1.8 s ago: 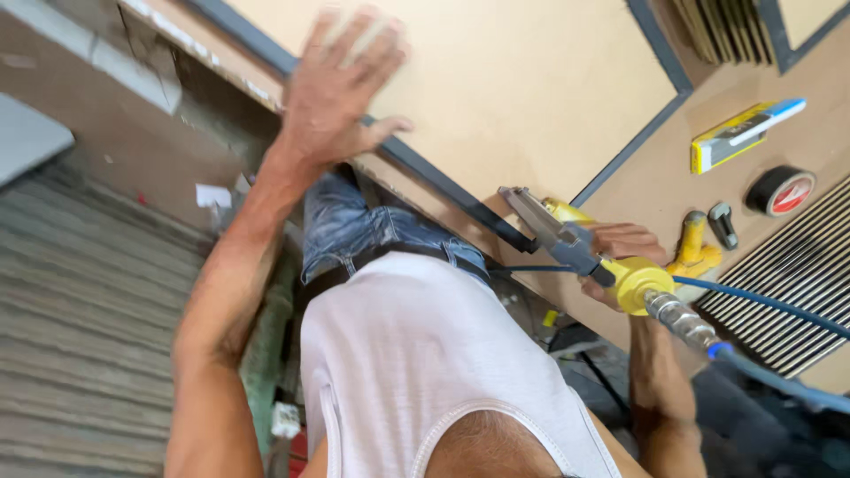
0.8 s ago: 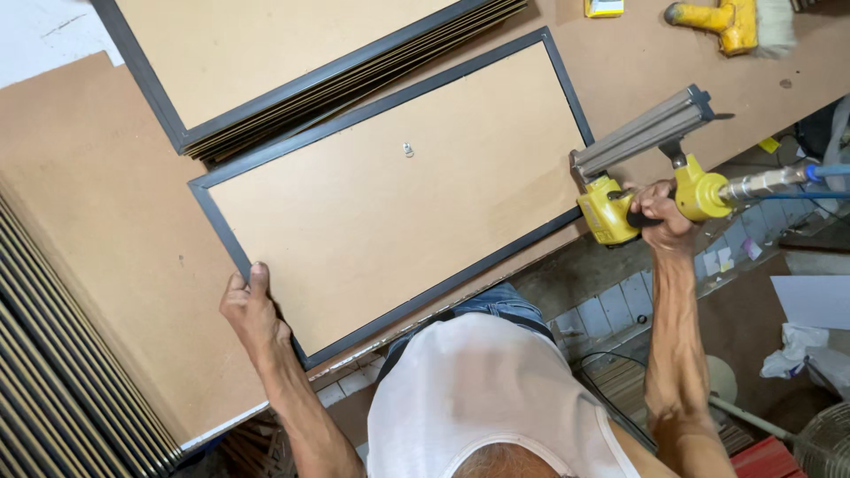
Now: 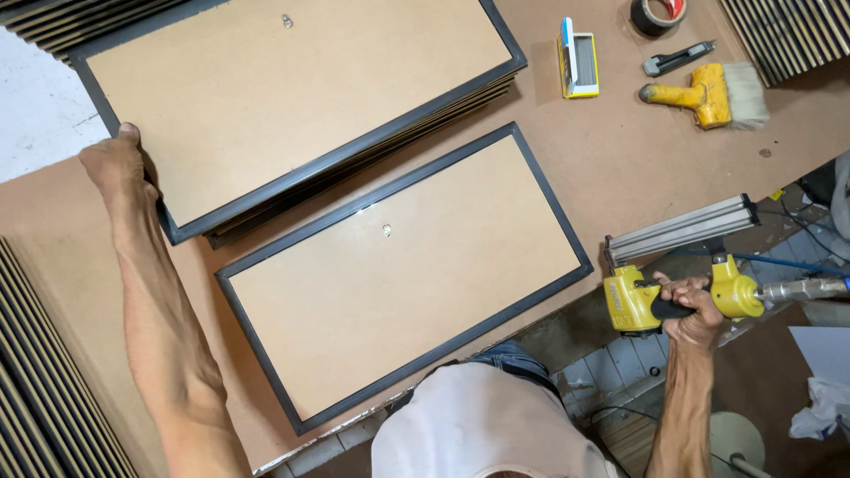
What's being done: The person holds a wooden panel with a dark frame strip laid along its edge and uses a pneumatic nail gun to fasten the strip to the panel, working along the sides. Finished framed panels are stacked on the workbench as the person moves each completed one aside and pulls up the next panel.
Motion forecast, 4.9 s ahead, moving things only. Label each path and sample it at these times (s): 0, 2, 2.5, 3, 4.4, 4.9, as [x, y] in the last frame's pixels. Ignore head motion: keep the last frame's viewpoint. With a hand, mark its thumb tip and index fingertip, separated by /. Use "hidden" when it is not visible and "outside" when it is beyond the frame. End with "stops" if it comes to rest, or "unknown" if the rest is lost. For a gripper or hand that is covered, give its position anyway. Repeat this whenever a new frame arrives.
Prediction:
yellow pneumatic nail gun: [677, 272] [619, 341] [570, 347] [605, 285] [516, 237] [514, 239]
dark-framed wooden panel: [299, 86] [387, 91] stops
right hand: [687, 293]/[692, 292] [617, 367]/[627, 363] [571, 375]/[579, 371] [609, 301]/[618, 282] [465, 254]/[477, 250] [467, 259]/[479, 248]

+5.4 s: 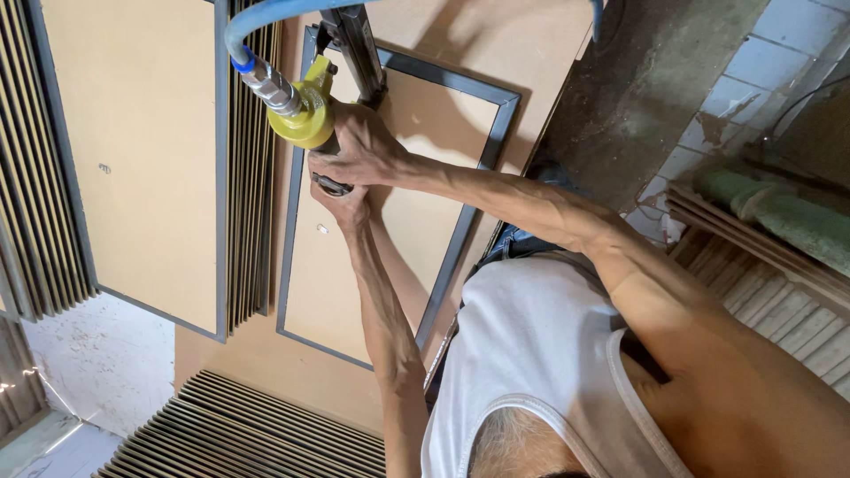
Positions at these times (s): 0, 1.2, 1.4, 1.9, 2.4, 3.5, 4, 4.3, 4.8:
yellow pneumatic nail gun: [329, 93] [452, 43] outside [360, 31] [338, 49] [305, 211] [308, 204] [319, 199] [297, 205]
dark-framed wooden panel: [385, 212] [372, 215] [365, 228] [368, 240] [367, 248] [352, 251] [353, 251] [343, 269] [358, 286]
left hand: [370, 170]/[327, 142] [324, 210]/[296, 212] [325, 191]/[307, 199] [324, 182]/[315, 197] [328, 180]/[318, 192] [316, 213]/[306, 218] [311, 210]/[301, 213] [314, 240]/[284, 252] [393, 315]/[375, 327]
right hand: [314, 153]/[324, 127] [459, 54]/[464, 14] [468, 3]/outside [378, 42]/[368, 16] [345, 49]/[341, 43] [327, 220]/[309, 211] [332, 213]/[313, 204] [349, 205]/[326, 199] [318, 198]/[308, 195]

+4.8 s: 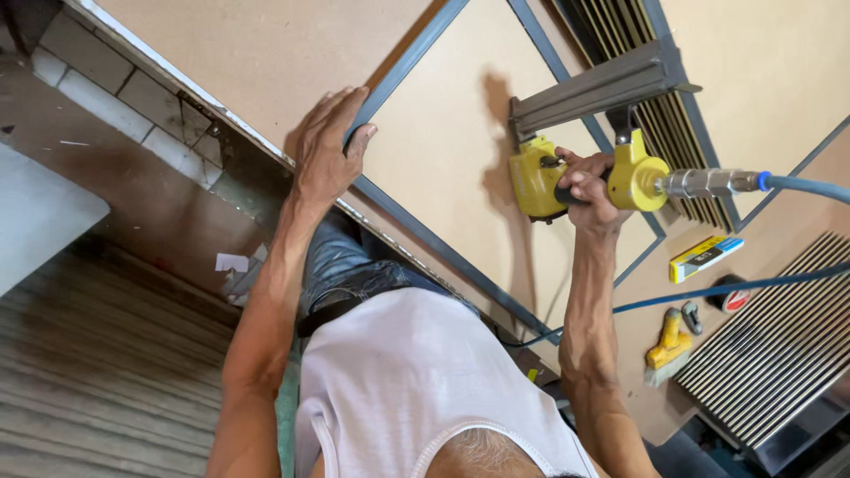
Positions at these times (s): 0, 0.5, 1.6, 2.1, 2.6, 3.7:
yellow pneumatic nail gun: [587, 146] [576, 42] [514, 109] [509, 104] [645, 107] [528, 236]
dark-framed wooden panel: [485, 166] [483, 145] [474, 166] [476, 170] [479, 166] [490, 154]
left hand: [374, 127]/[364, 87] [380, 123]/[370, 92] [386, 118]/[376, 88] [393, 115]/[385, 91] [413, 216]/[407, 141] [414, 232]/[424, 151]
right hand: [580, 177]/[592, 175] [582, 80]/[591, 89] [514, 160]/[531, 157] [504, 158]/[526, 161] [645, 144]/[652, 142] [571, 253]/[550, 255]

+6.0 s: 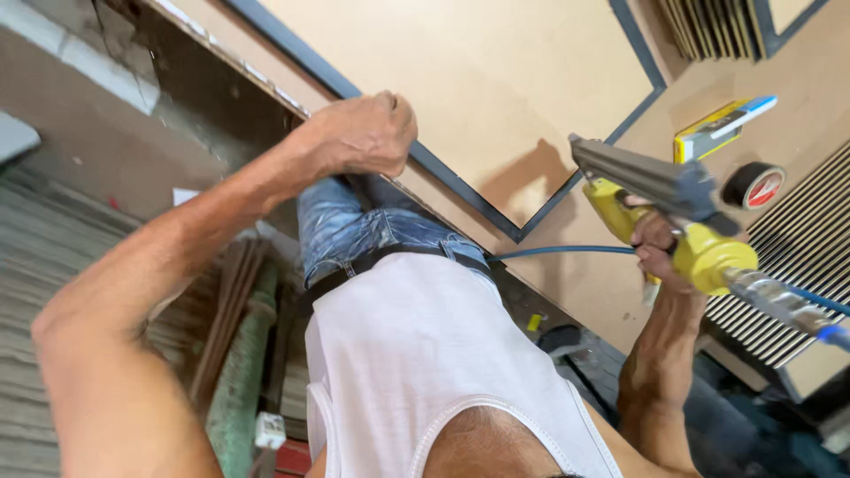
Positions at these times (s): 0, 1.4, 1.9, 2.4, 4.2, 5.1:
yellow pneumatic nail gun: [657, 215] [577, 245] [574, 242] [567, 244] [563, 254] [468, 267]
dark-framed wooden panel: [471, 80] hidden hidden outside outside outside
dark-framed wooden panel: hidden [454, 22] [454, 22] [454, 22] [454, 31] [433, 24]
right hand: [636, 246]/[659, 250] [576, 248]/[590, 255] [569, 246]/[593, 253] [561, 248]/[563, 254] [548, 262]/[559, 264] [455, 286]/[465, 285]

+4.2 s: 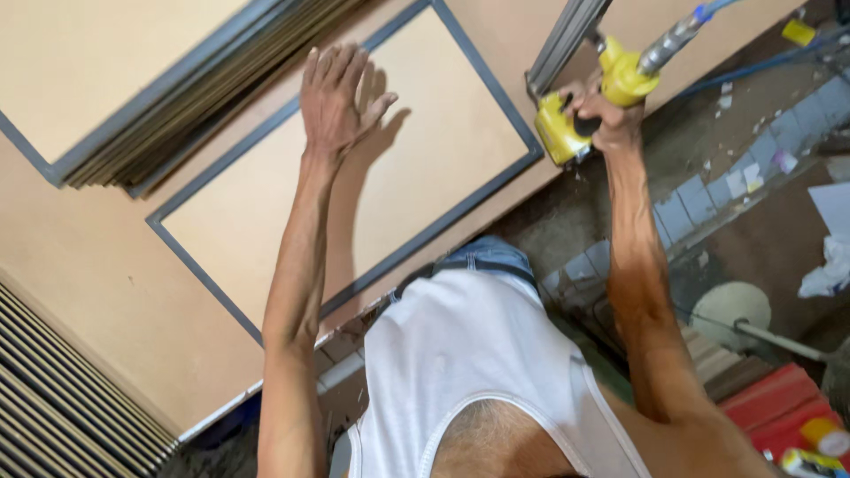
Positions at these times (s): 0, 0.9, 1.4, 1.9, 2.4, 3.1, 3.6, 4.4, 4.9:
yellow pneumatic nail gun: [584, 86] [550, 203] [550, 156] [487, 113] [469, 115] [440, 85] [413, 39] [479, 81] [475, 45]
dark-framed wooden panel: [356, 173] [353, 182] [353, 182] [353, 182] [353, 182] [353, 182] [353, 182] [348, 172] [352, 206]
right hand: [588, 106]/[595, 93] [564, 223]/[568, 212] [555, 184]/[555, 154] [432, 133]/[442, 121] [422, 142]/[440, 123] [394, 119]/[409, 100] [367, 66]/[383, 48] [481, 121]/[482, 80] [484, 58]/[493, 48]

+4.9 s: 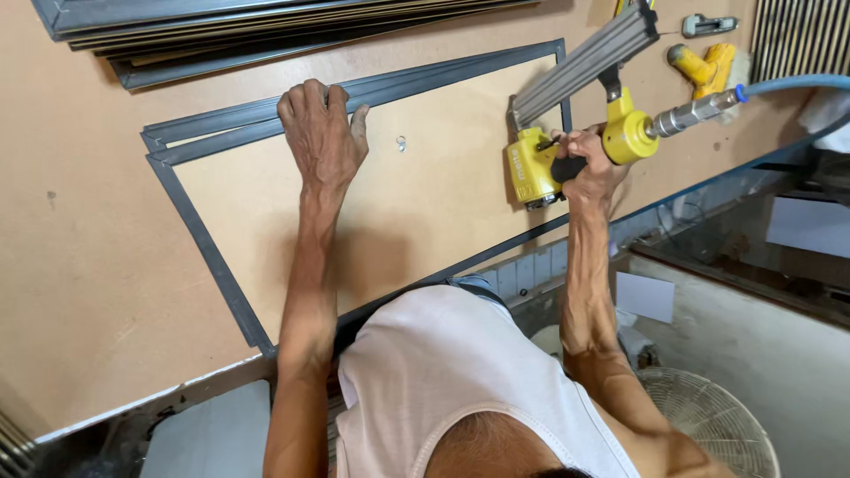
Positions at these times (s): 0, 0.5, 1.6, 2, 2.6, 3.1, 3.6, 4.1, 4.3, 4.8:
yellow pneumatic nail gun: [578, 126] [564, 105] [457, 151] [434, 136] [410, 143] [424, 167] [403, 141] [288, 115] [276, 120] [276, 116]
dark-framed wooden panel: [379, 199] [378, 213] [359, 195] [389, 197] [389, 198] [392, 193] [379, 157] [357, 187] stops
left hand: [365, 109]/[344, 97] [379, 116]/[350, 103] [284, 153]/[269, 145] [316, 131]/[293, 117] [320, 129]/[295, 116] [320, 176]/[263, 137] [280, 281]/[242, 277] [282, 267]/[252, 264] [288, 268]/[261, 264] [288, 269]/[263, 264]
right hand: [582, 141]/[591, 137] [569, 117]/[573, 107] [451, 184]/[464, 166] [444, 175]/[446, 155] [423, 179]/[426, 158] [434, 204]/[438, 190] [422, 167]/[427, 157] [325, 131]/[328, 131] [311, 131]/[319, 133] [307, 128]/[316, 130]

